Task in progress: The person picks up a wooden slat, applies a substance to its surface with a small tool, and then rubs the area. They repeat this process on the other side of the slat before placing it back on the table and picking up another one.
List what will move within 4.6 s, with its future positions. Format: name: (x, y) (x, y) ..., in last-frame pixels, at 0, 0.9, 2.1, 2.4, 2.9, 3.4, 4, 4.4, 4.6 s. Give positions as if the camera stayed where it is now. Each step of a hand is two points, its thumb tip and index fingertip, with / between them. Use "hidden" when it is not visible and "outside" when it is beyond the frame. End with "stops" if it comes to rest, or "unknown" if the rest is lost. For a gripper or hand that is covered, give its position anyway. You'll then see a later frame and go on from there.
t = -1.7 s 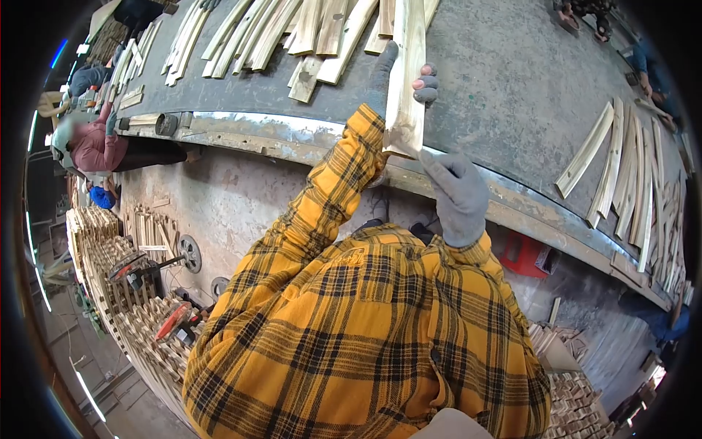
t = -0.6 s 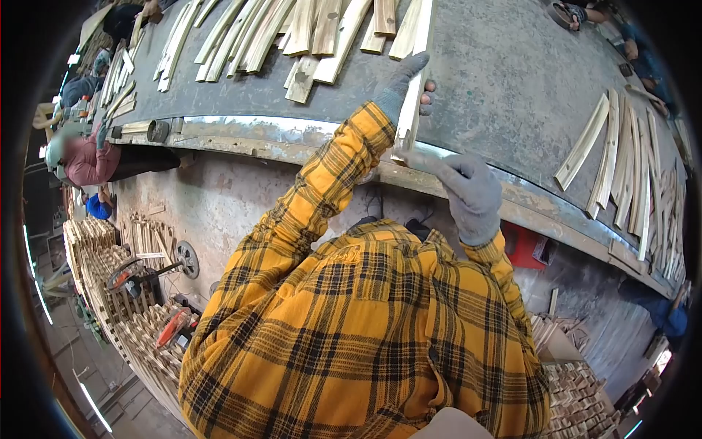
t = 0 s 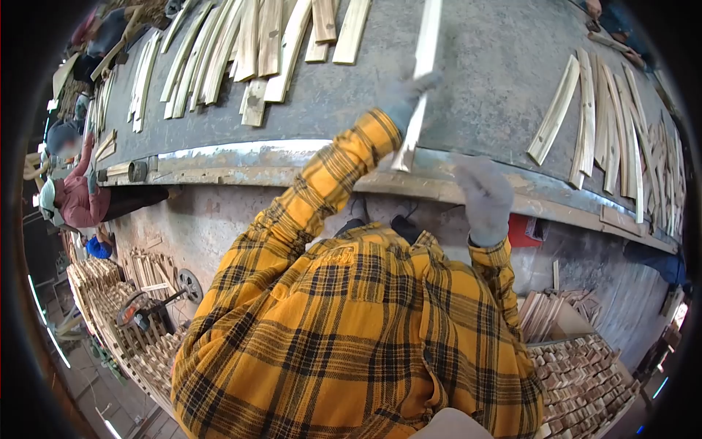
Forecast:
putty knife: (452, 160) (494, 93) hidden hidden hidden (425, 77) (423, 81) (450, 75) (443, 88)
pale wooden slat with dark end: (422, 77) (553, 65) stops
cream wooden slat: (353, 27) (398, 33) (451, 63) (466, 71) (551, 86) stops
brown knotted wooden slat: (324, 18) (324, 18) outside (398, 57) (409, 81) (397, 101) (397, 96) (385, 94) (375, 95)
left hand: (440, 78)/(428, 79) (394, 74)/(409, 81) (358, 40)/(338, 29) (400, 121)/(390, 104) (401, 172)/(381, 141) (381, 199)/(365, 167) (377, 197)/(354, 155) (353, 184)/(365, 170) (336, 160)/(364, 164)
right hand: (458, 171)/(457, 157) (484, 100)/(475, 103) (453, 151)/(470, 128) (467, 160)/(481, 139) (518, 103)/(530, 94) (440, 86)/(430, 78) (440, 93)/(426, 80) (455, 92)/(449, 81) (448, 99)/(445, 91)

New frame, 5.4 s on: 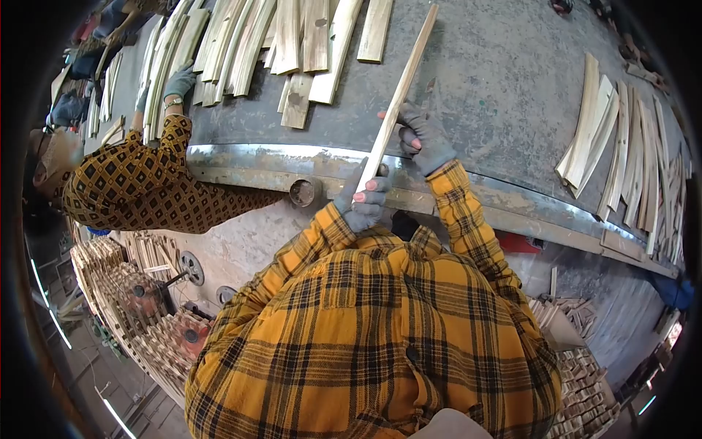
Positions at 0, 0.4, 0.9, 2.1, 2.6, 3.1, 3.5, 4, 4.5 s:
putty knife: hidden hidden hidden hidden hidden hidden hidden (386, 163) (358, 168)
brown knotted wooden slat: (395, 108) (471, 100) (510, 114) (577, 110) stops
whitish wooden slat: (375, 27) (375, 27) (375, 27) (498, 86) (583, 131) stops
reddish streaked wooden slat: (316, 31) (316, 31) (316, 31) (387, 2) (410, 64) (435, 105) (449, 116) (302, 120) (277, 134)
left hand: (366, 163)/(384, 169) (415, 149)/(418, 158) (430, 99)/(419, 95) (381, 60)/(369, 45) (411, 132)/(395, 114) (407, 147)/(420, 153) (423, 136)/(444, 155) (291, 107)/(321, 109) (263, 133)/(290, 125)
right hand: (405, 109)/(393, 107) (477, 118)/(484, 103) (518, 119)/(527, 111) (499, 136)/(499, 125) (453, 101)/(451, 101) (435, 121)/(433, 120) (461, 131)/(462, 124) (393, 164)/(383, 158) (367, 171)/(368, 168)

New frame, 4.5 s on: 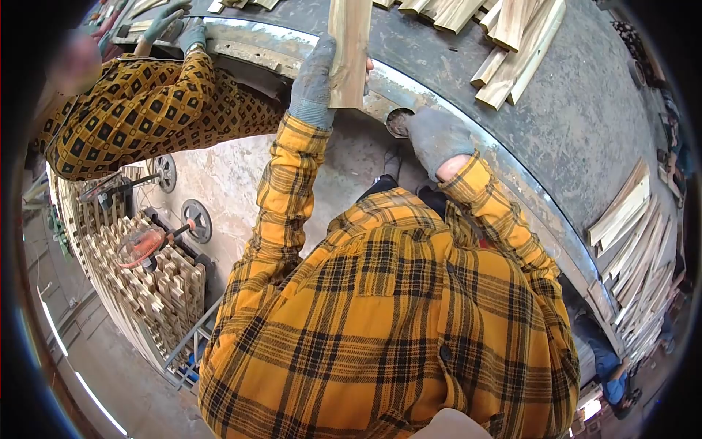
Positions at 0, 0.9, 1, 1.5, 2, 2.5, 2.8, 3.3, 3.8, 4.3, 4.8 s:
putty knife: (408, 124) (461, 102) (470, 105) (498, 110) (528, 161) (528, 158) (520, 169) (540, 139) (555, 114) (379, 89) (351, 97)
reddish streaked wooden slat: (350, 44) (495, 28) (504, 31) (545, 60) (568, 105) (560, 102) (562, 99) (615, 166) (626, 202) stops
yellowish knotted wooden slat: (513, 68) (513, 68) (513, 68) (513, 68) (513, 68) (513, 68) (513, 68) (513, 68) (493, 34) (325, 36) (338, 46)
left hand: (323, 39)/(357, 43) (443, 34)/(487, 61) (453, 31)/(491, 62) (489, 50)/(513, 81) (527, 99)/(526, 119) (518, 97)/(516, 113) (518, 102)/(513, 119) (478, 87)/(462, 51) (429, 81)/(454, 71) (312, 104)/(339, 63) (319, 106)/(343, 85)
right hand: (417, 131)/(418, 128) (484, 140)/(479, 114) (490, 145)/(489, 119) (512, 151)/(513, 132) (521, 179)/(533, 164) (534, 186)/(540, 167) (523, 187)/(527, 171) (600, 176)/(599, 175) (550, 130)/(545, 123) (403, 87)/(397, 79) (396, 100)/(374, 91)

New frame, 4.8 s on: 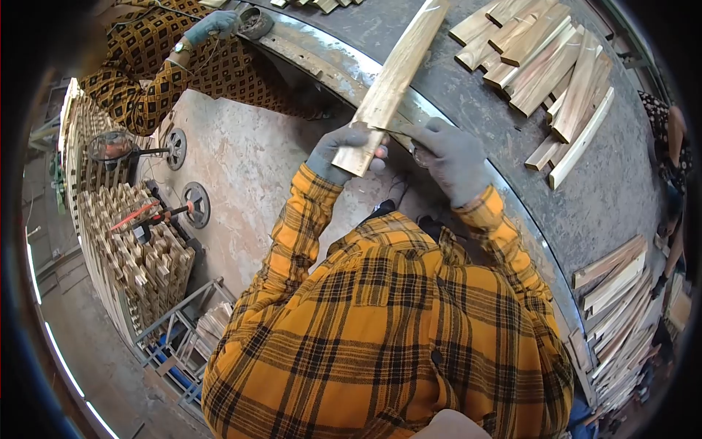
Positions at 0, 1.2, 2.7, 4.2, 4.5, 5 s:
putty knife: (389, 131) (436, 152) (540, 190) (533, 188) (528, 188) (545, 198)
yellowish knotted wooden slat: (393, 86) (388, 92) (580, 167) (575, 180) stops
left hand: (361, 131)/(382, 120) (372, 139)/(377, 122) (509, 187)/(519, 153) (500, 177)/(524, 137) stops
right hand: (425, 142)/(409, 131) (447, 155)/(446, 151) (536, 219)/(547, 204) (528, 219)/(540, 203) (523, 214)/(538, 201) (533, 211)/(545, 200)

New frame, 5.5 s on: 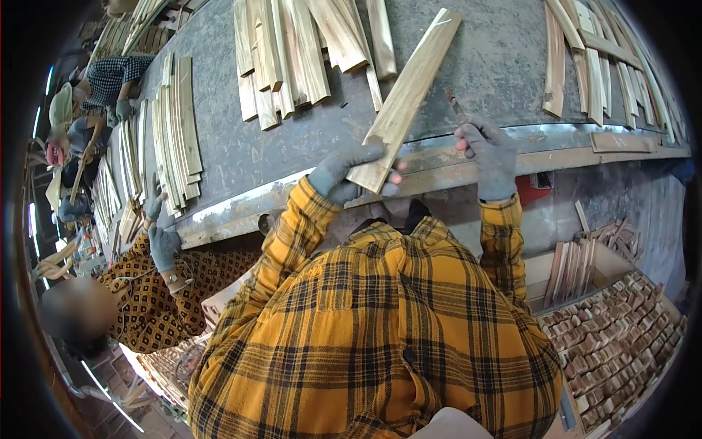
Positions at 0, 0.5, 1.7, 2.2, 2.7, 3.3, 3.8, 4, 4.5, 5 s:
putty knife: (456, 108) (408, 99) (410, 100) (410, 103) (349, 129) (372, 124) (383, 111) (393, 121) (389, 121) (397, 119)
yellowish knotted wooden slat: (406, 99) (391, 99) (405, 89) (368, 114) (320, 141) (343, 128) (358, 120) (359, 120) (365, 126) (368, 126)
left hand: (375, 140)/(393, 144) (347, 160)/(367, 167) (361, 173)/(372, 174) (336, 180)/(358, 192) (317, 209)/(335, 212) (325, 193)/(344, 202) (325, 189)/(344, 202) (324, 192)/(345, 200) (323, 190)/(345, 192) (324, 191)/(346, 199)
right hand: (464, 127)/(462, 115) (420, 117)/(413, 102) (417, 119)/(418, 115) (422, 123)/(416, 105) (371, 135)/(359, 127) (400, 133)/(386, 124) (397, 126)/(398, 122) (391, 134)/(394, 131) (409, 136)/(396, 122) (403, 134)/(399, 122)

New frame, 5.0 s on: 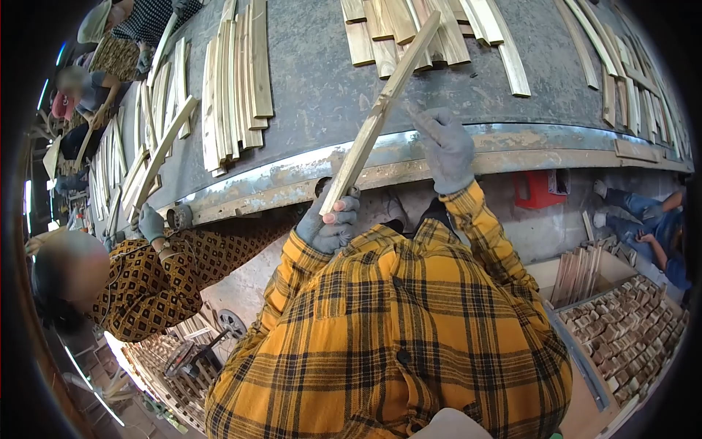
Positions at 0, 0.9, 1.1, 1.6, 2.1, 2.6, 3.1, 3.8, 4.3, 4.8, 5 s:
putty knife: (410, 110) (559, 69) (549, 55) (506, 11) (497, 50) (557, 17) (479, 10) (313, 53) (280, 156) (284, 148) (298, 79)
yellowish knotted wooden slat: (378, 112) (558, 19) (598, 10) (598, 10) (598, 10) (598, 10) (598, 10) hidden hidden hidden hidden
white curved wooden slat: (486, 20) (486, 20) (486, 20) outside outside outside outside outside hidden hidden hidden
tan wooden slat: (451, 29) (451, 29) (451, 29) outside (349, 13) (548, 5) outside hidden hidden hidden hidden
long beige wooden slat: hidden outside outside outside outside outside outside (261, 110) (240, 184) (249, 169) (284, 130)
white wooden slat: hidden outside outside outside outside outside outside (438, 3) stops
left hand: (330, 180)/(353, 189) (532, 83)/(517, 82) (462, 17)/outside (326, 57)/(327, 42) (380, 109)/(351, 89) (411, 22)/outside (372, 29)/(337, 16) (245, 199)/(261, 152) (257, 216)/(235, 199) (269, 209)/(252, 190) (295, 198)/(291, 165)
right hand: (416, 126)/(413, 113) (548, 85)/(550, 89) (519, 21)/(523, 23) (481, 32)/(467, 30) (471, 68)/(468, 65) (560, 29)/(575, 27) (410, 2)/(423, 2) (335, 59)/(333, 51) (282, 149)/(283, 142) (290, 141)/(294, 138) (320, 80)/(315, 74)

